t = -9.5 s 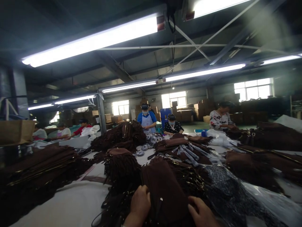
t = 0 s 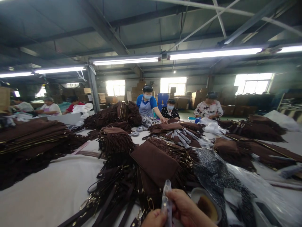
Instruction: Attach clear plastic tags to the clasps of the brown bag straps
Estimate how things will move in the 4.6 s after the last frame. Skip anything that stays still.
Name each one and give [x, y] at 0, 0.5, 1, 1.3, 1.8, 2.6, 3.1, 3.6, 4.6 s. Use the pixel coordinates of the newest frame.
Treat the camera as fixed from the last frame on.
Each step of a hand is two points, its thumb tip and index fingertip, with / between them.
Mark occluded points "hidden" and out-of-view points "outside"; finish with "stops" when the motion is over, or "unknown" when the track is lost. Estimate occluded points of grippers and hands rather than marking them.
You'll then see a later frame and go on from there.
brown strap with gold clasp: [166, 204] [167, 210] [166, 211] [166, 211] [167, 212] [163, 225] [163, 226] [165, 211] [165, 224]
clear plastic clasp wrap: [167, 194] [168, 199] [167, 202] [167, 203] [167, 205] [165, 214] [167, 213] [169, 201] [167, 211]
right hand: [166, 192]/[168, 201] [165, 197]/[168, 205] [175, 189]/[174, 195] [175, 206]/[164, 194] [172, 205]/[164, 197] [167, 200]/[161, 198] [167, 204]/[162, 200] [181, 196]/[170, 188] [169, 205]/[164, 209]

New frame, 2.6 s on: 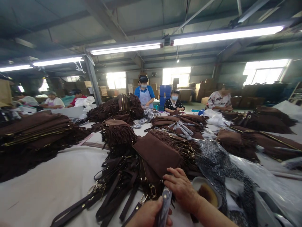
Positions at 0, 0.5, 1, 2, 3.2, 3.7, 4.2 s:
brown strap with gold clasp: [165, 209] [164, 210] [167, 197] [166, 207] hidden hidden [166, 201]
clear plastic clasp wrap: [166, 199] [168, 198] [170, 187] [168, 196] hidden hidden [169, 189]
left hand: [162, 191]/[171, 211] [167, 191]/[172, 201] [168, 191]/[168, 201] [170, 196]/[171, 204] unknown
right hand: [168, 187]/[163, 185] [168, 190]/[164, 187] [182, 183]/[171, 176] [170, 191]/[166, 194] outside unknown

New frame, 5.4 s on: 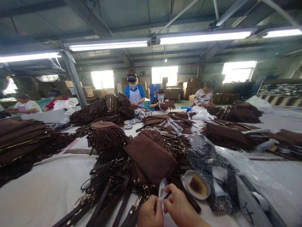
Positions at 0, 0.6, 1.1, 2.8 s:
left hand: [159, 201]/[161, 208] [162, 200]/[162, 210] [160, 203]/[162, 214] [153, 199]/[155, 215]
right hand: [168, 203]/[164, 194] [165, 207]/[166, 207] [163, 206]/[163, 213] [165, 196]/[162, 205]

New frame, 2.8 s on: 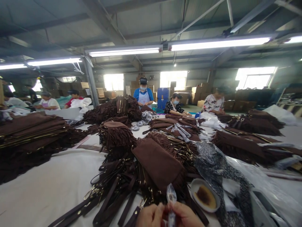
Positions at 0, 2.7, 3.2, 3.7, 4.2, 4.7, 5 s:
brown strap with gold clasp: [172, 208] hidden hidden [172, 201] [171, 205] [171, 208] [171, 208]
clear plastic clasp wrap: [171, 195] hidden hidden [171, 187] [172, 189] stops
clear plastic clasp wrap: hidden hidden [240, 203] [173, 201] [174, 217] [173, 219] [172, 222]
right hand: [172, 200]/[168, 208] outside [247, 207]/[237, 208] [174, 197]/[178, 209] [179, 226]/outside outside outside

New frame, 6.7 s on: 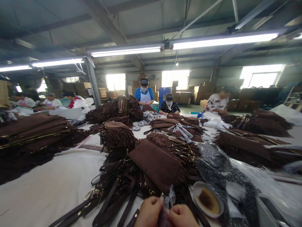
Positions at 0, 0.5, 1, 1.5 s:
clear plastic clasp wrap: [165, 207] [161, 200] [161, 201] [161, 205]
left hand: [165, 196]/[163, 207] [160, 200]/[162, 204] [159, 202]/[161, 204] [156, 205]/[161, 204]
right hand: [165, 211]/[171, 226] [164, 203]/[164, 203] [165, 201]/[165, 204] [164, 199]/[162, 199]

